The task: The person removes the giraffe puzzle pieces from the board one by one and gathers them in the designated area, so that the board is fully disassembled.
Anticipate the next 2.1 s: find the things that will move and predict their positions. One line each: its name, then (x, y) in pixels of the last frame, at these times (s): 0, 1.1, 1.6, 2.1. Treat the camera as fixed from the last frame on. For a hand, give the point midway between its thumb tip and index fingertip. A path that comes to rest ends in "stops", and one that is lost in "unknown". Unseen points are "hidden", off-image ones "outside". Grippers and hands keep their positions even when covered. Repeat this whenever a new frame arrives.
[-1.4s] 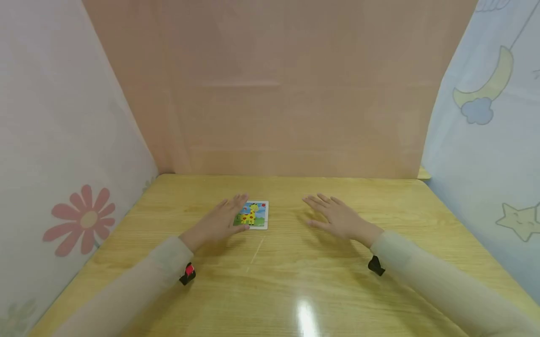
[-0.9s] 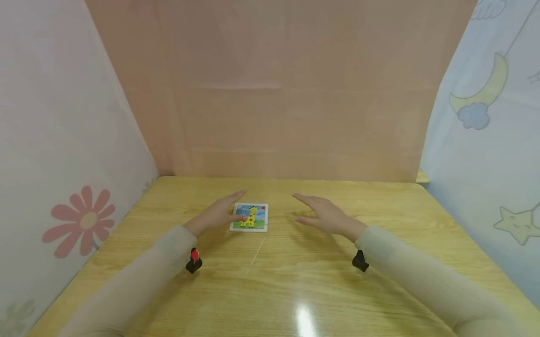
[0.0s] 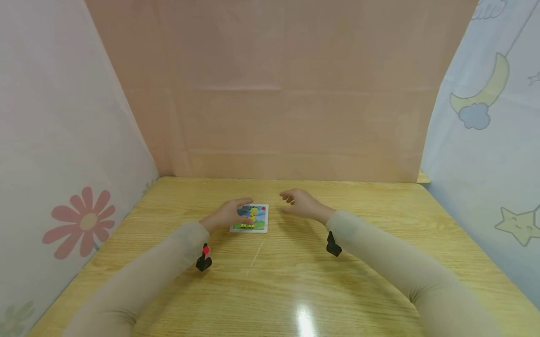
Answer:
right hand: (284, 203) (268, 211) stops

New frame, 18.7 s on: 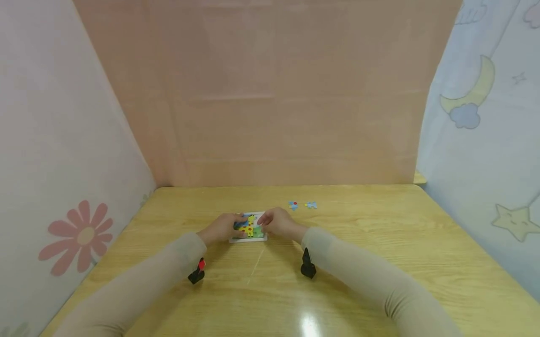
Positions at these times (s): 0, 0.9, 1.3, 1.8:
green grass puzzle piece: (258, 231) (259, 226) (270, 218) (284, 211)
right hand: (262, 231) (265, 223) (275, 216) (290, 207)

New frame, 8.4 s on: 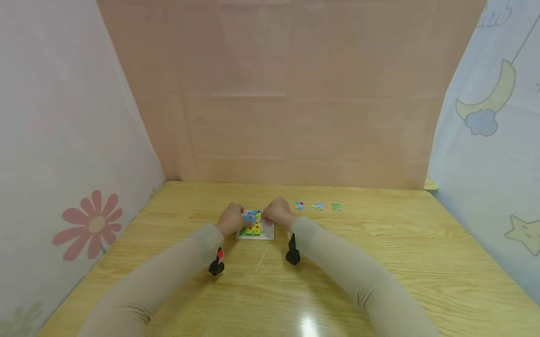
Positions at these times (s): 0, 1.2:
giraffe head puzzle piece: (256, 215) (276, 208)
right hand: (266, 218) (285, 208)

